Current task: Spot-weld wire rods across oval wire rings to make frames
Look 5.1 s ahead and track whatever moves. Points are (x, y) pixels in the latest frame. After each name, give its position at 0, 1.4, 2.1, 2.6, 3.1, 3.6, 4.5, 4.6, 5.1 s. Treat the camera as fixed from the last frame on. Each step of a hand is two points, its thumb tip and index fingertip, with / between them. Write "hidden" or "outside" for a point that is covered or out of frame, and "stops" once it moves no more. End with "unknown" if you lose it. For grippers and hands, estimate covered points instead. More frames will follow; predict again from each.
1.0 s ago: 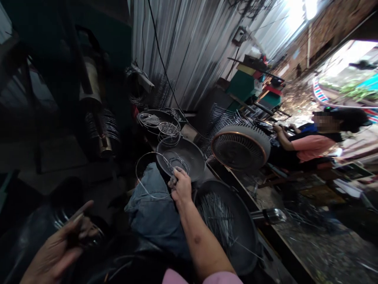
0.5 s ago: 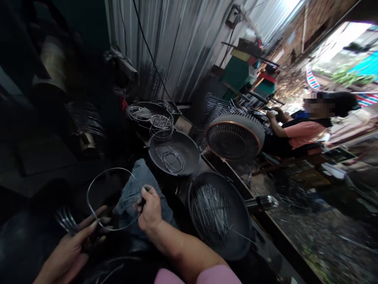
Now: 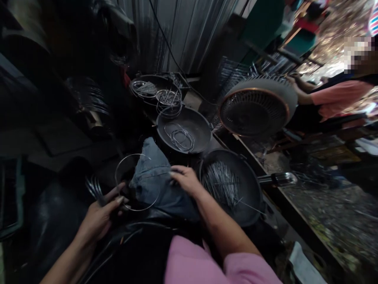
wire ring: (138, 182) (137, 191) (106, 178) (102, 165) (102, 157) (105, 146) (94, 137) (95, 141) (86, 167)
bunch of wire rings: (95, 191) (97, 198) (50, 193) (54, 183) (47, 178) (51, 162) (44, 152) (43, 156) (2, 188)
bunch of straight wire rods: hidden hidden (163, 155) (95, 162) (85, 164) (88, 152) (73, 148) (78, 145) (86, 164)
left hand: (125, 199)/(123, 186) (123, 210)/(119, 187) (89, 199)/(85, 180) (82, 185)/(84, 168) (75, 185)/(81, 163) (79, 169)/(84, 150) (74, 159)/(82, 141) (72, 164)/(80, 147) (47, 190)/(57, 169)

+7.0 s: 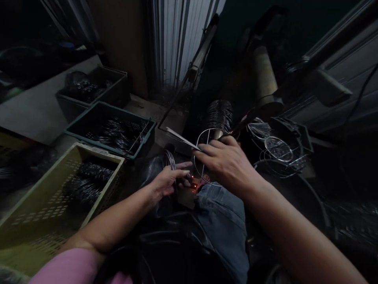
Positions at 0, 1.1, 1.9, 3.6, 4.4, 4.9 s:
wire ring: (210, 154) (219, 169) (222, 159) hidden hidden hidden
wire ring: hidden hidden hidden hidden (216, 188) (207, 188)
bunch of wire rings: (171, 162) (178, 148) (183, 139) (154, 187) (180, 184) (178, 175)
bunch of straight wire rods: (183, 140) (251, 151) (250, 145) hidden (241, 188) (253, 199)
left hand: (188, 172)/(191, 164) (200, 161)/(201, 153) (203, 151)/(205, 143) (154, 197)/(164, 175) (194, 202)/(198, 190) (190, 194)/(193, 183)
right hand: (205, 160)/(198, 157) (234, 159)/(236, 160) (240, 151)/(242, 153) (165, 179)/(166, 180) (236, 199)/(233, 196) (242, 204)/(242, 195)

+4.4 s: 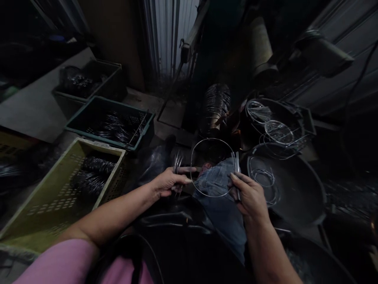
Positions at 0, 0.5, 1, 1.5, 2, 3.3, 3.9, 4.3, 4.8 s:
wire ring: (213, 167) (205, 169) (208, 161) (225, 153) (233, 143) (234, 138) (208, 152) (211, 146) (211, 137)
bunch of wire rings: (178, 166) (176, 159) (176, 151) (188, 143) (194, 134) (193, 130) (169, 139) (173, 135) (174, 130)
bunch of straight wire rods: (236, 166) (249, 176) (217, 157) (205, 146) (212, 137) (213, 133) (207, 148) (209, 142) (211, 133)
left hand: (191, 181)/(195, 171) (187, 175)/(191, 166) (190, 167)/(193, 154) (203, 162)/(208, 148) (211, 150)/(214, 138) (211, 146)/(214, 134) (186, 155)/(189, 143) (189, 149)/(192, 138) (191, 141)/(193, 130)
right hand: (232, 175)/(229, 174) (238, 181)/(239, 173) (200, 198)/(206, 169) (205, 177)/(201, 159) (215, 166)/(208, 149) (218, 165)/(214, 149) (212, 179)/(209, 163) (218, 172)/(213, 156) (220, 164)/(216, 148)

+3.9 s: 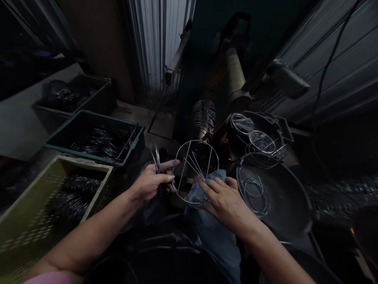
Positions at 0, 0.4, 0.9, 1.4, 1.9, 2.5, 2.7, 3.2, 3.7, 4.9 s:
wire ring: (197, 171) (199, 165) (198, 156) (198, 156) (178, 176) (199, 171) (201, 162) (203, 158) (212, 168) hidden
bunch of wire rings: (157, 160) (160, 156) (162, 151) (158, 159) (153, 176) (162, 154) (163, 148) (167, 146) (184, 140) (142, 190)
bunch of straight wire rods: (196, 166) (197, 161) (198, 152) (201, 146) (174, 140) (223, 147) (224, 141) (227, 149) (230, 157) hidden
left hand: (174, 177)/(177, 162) (177, 170)/(180, 157) (178, 162)/(181, 149) (173, 159)/(177, 154) (149, 161)/(171, 165) (181, 165)/(183, 157) (184, 157)/(185, 149) (187, 152)/(188, 145) (206, 154)/(202, 146) (140, 180)/(150, 172)
right hand: (202, 200)/(198, 182) (207, 191)/(201, 175) (209, 183)/(204, 167) (209, 174)/(200, 163) (185, 160)/(184, 163) (208, 156)/(211, 160) (210, 148)/(213, 150) (213, 143)/(216, 145) (229, 158)/(230, 160) (165, 187)/(169, 188)

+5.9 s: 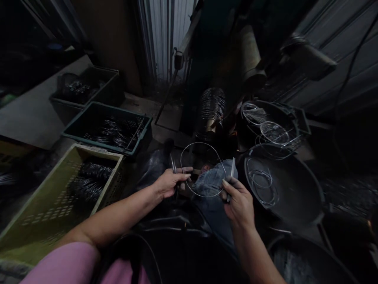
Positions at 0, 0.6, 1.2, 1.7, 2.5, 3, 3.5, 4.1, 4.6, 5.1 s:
wire ring: (203, 170) (211, 171) (221, 155) (228, 143) (214, 146) (200, 153) (203, 146) (207, 140) (205, 139) (194, 158)
bunch of wire rings: (174, 167) (179, 161) (183, 148) (188, 139) (177, 140) (162, 145) (166, 139) (169, 135) (167, 148) (157, 148)
bunch of straight wire rods: (232, 171) (229, 168) (199, 149) (204, 139) (215, 142) (199, 148) (203, 145) (207, 138) (183, 123) (209, 136)
left hand: (189, 176)/(191, 169) (194, 173)/(195, 161) (202, 160)/(203, 150) (208, 149)/(210, 140) (195, 150)/(197, 142) (181, 154)/(183, 145) (184, 147)/(185, 139) (188, 141)/(189, 133) (180, 143)/(185, 143) (170, 148)/(180, 149)
right hand: (223, 181)/(225, 179) (226, 195)/(224, 184) (204, 179)/(198, 162) (212, 167)/(203, 153) (219, 180)/(212, 162) (204, 181)/(203, 164) (208, 173)/(205, 157) (212, 166)/(210, 153) (205, 149)/(195, 140) (207, 148)/(205, 154)

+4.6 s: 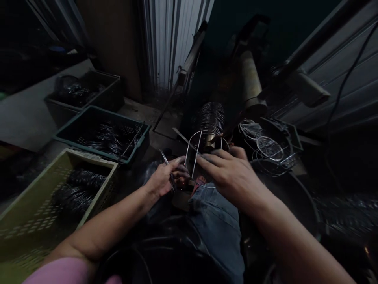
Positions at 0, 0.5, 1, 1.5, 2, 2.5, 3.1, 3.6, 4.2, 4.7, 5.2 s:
wire ring: (207, 158) (194, 176) (207, 174) (212, 161) (214, 169) (227, 166) hidden hidden hidden hidden hidden
wire ring: hidden hidden hidden hidden hidden hidden hidden (183, 192) (210, 179) (212, 176) (223, 177)
bunch of wire rings: (166, 163) (156, 163) (172, 156) (177, 145) (188, 143) (204, 140) (165, 175) (157, 176) (179, 176) (179, 175) (185, 168)
bunch of straight wire rods: (185, 141) (211, 155) (225, 148) (229, 141) hidden hidden (234, 149) (205, 166) (258, 182) (209, 167) (214, 166)
left hand: (180, 160)/(185, 159) (170, 165)/(179, 165) (190, 165)/(192, 159) (195, 152)/(197, 147) (209, 156)/(203, 147) (223, 152)/(218, 145) (171, 166)/(174, 156) (171, 184)/(180, 173) (194, 190)/(195, 177) (194, 188)/(198, 177) (205, 184)/(206, 173)
right hand: (207, 170)/(197, 159) (208, 168)/(206, 173) (217, 162)/(218, 167) (221, 147)/(223, 150) (233, 162)/(231, 162) (245, 159)/(245, 160) (220, 155)/(219, 159) (199, 184)/(196, 180) (229, 202)/(236, 186) (195, 201)/(192, 183) (205, 203)/(202, 184)

